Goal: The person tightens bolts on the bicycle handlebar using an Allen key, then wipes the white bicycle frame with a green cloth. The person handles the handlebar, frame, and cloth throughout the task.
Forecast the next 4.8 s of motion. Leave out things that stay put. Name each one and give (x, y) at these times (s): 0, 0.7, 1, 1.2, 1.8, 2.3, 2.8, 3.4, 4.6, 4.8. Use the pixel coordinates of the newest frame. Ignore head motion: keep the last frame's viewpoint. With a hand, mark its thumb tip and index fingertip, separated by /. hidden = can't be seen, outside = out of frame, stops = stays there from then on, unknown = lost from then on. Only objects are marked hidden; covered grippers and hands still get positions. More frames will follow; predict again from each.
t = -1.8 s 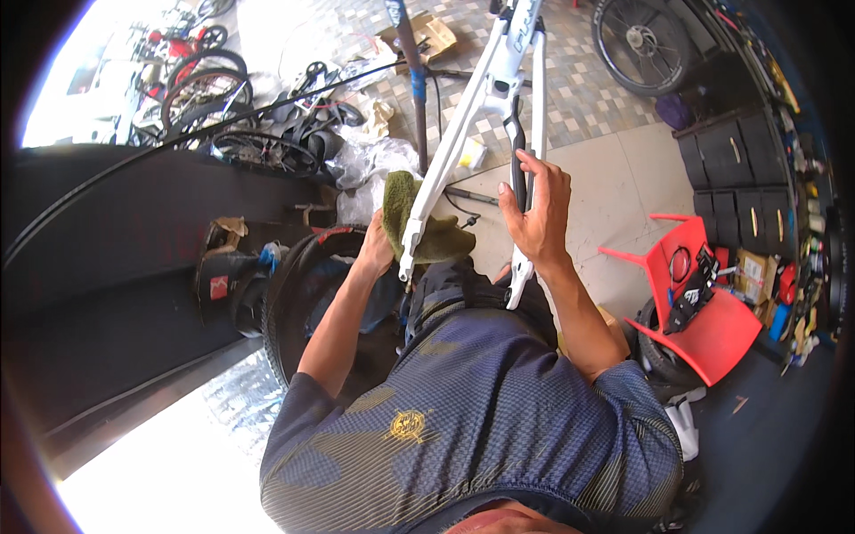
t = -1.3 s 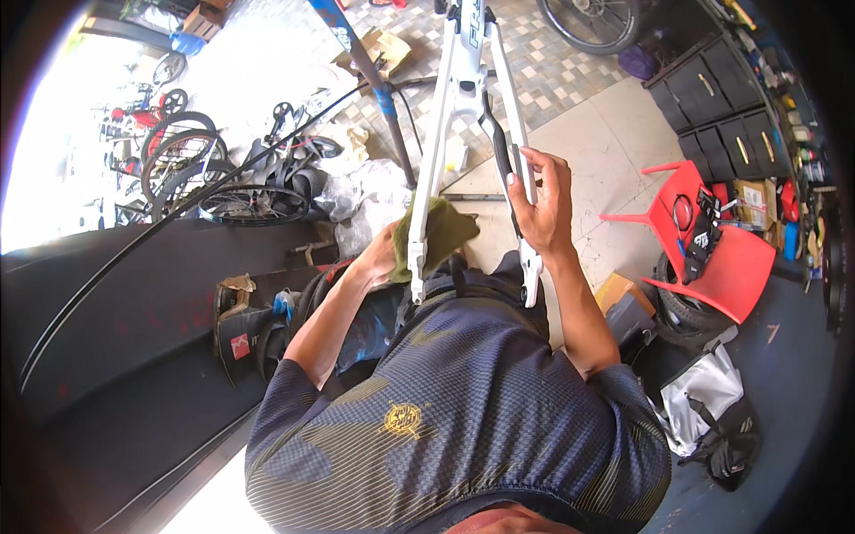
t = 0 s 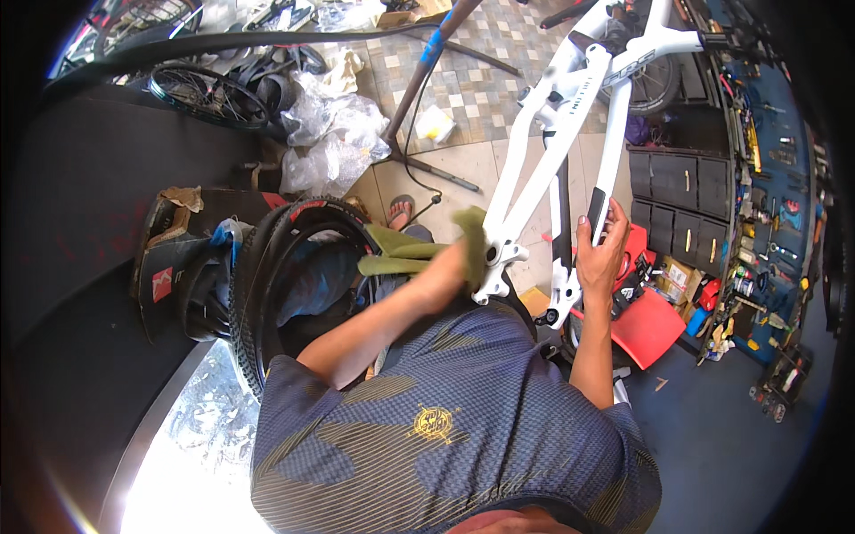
green cloth: (441, 248) (472, 255) (468, 263) (462, 262) (466, 222) (504, 168) (494, 133) (506, 182) (521, 140) (520, 151)
left hand: (483, 233)/(494, 247) (506, 278)/(503, 264) (502, 276)/(503, 264) (490, 274)/(497, 272) (466, 220)/(481, 225) (540, 140)/(523, 160) (534, 141)/(532, 149) (529, 171)/(527, 183) (531, 139)/(534, 147) (533, 153)/(533, 159)
right hand: (584, 220)/(612, 200) (584, 219)/(612, 201) (584, 219)/(613, 200) (584, 220)/(613, 202) (591, 212)/(622, 192) (514, 222)/(550, 182) (493, 239)/(523, 195) (493, 240)/(514, 202) (499, 234)/(517, 199) (502, 235)/(517, 201)

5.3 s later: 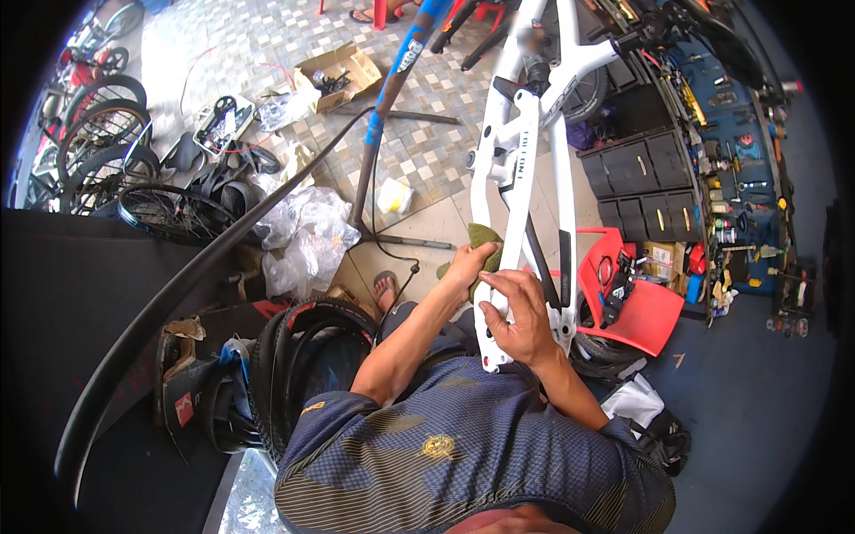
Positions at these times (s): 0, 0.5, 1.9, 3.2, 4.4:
green cloth: (481, 246) (472, 261) (457, 185) (434, 330) (467, 305)
white bicycle frame: (526, 144) (520, 146) (528, 147) (482, 158) (482, 158)
left hand: (495, 243)/(498, 250) (488, 260)/(490, 272) (462, 180)/(471, 179) (419, 318)/(435, 310) (466, 293)/(461, 298)
right hand: (484, 306)/(487, 276) (481, 308)/(485, 275) (486, 308)/(490, 278) (605, 316)/(604, 300) (589, 308)/(589, 295)

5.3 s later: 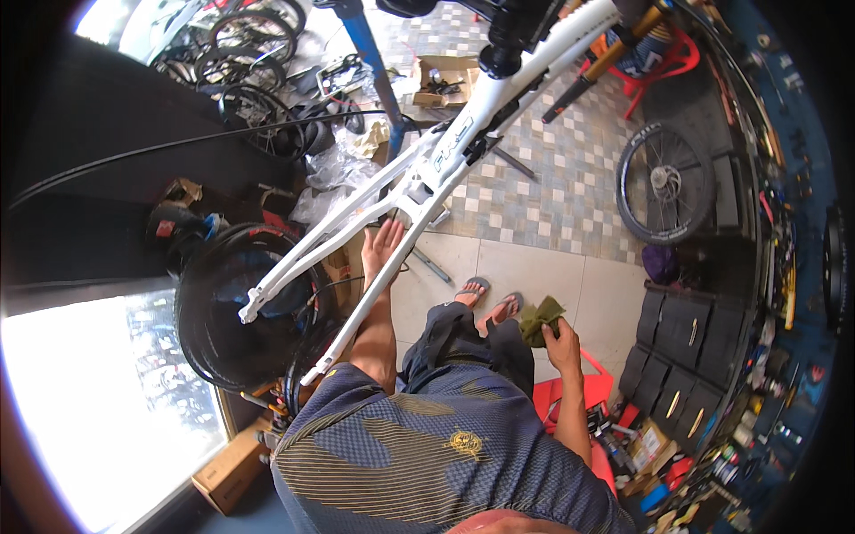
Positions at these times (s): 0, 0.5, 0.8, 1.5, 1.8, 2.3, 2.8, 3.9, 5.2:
green cloth: (540, 320) (576, 282) (587, 269) (543, 285) (530, 281) (551, 238) (584, 223) (525, 270) (503, 316)
white bicycle frame: (441, 163) (437, 157) (442, 158) (459, 158) (457, 160) (433, 152) (417, 156) (448, 159) (446, 172)
left hand: (365, 229)/(390, 221) (352, 224)/(386, 202) (358, 222)/(392, 204) (370, 214)/(402, 199) (365, 234)/(394, 217) (447, 268)/(435, 260) (410, 222)/(403, 203) (308, 315)/(300, 313) (320, 305)/(322, 313)
right hand: (544, 325)/(548, 319) (586, 287)/(592, 282) (590, 284)/(600, 280) (556, 293)/(565, 285) (546, 287)/(555, 279) (563, 241)/(565, 232) (587, 222)/(588, 215) (529, 270)/(529, 257) (510, 320)/(511, 305)

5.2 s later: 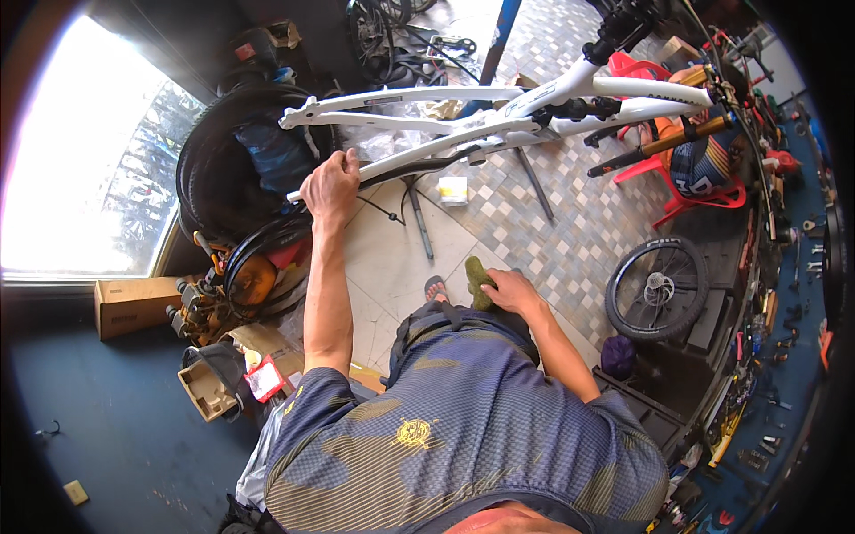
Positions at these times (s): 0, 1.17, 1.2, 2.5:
green cloth: (478, 282) (512, 291) (521, 290) (703, 243)
white bicycle frame: (514, 117) (531, 108) (531, 106) (630, 115)
left hand: (351, 151)/(344, 165) (345, 151)/(337, 151) (345, 150)/(337, 147) (698, 228)/(697, 253)
right hand: (483, 287)/(490, 278) (518, 293)/(522, 287) (523, 293)/(527, 287) (706, 239)/(705, 246)

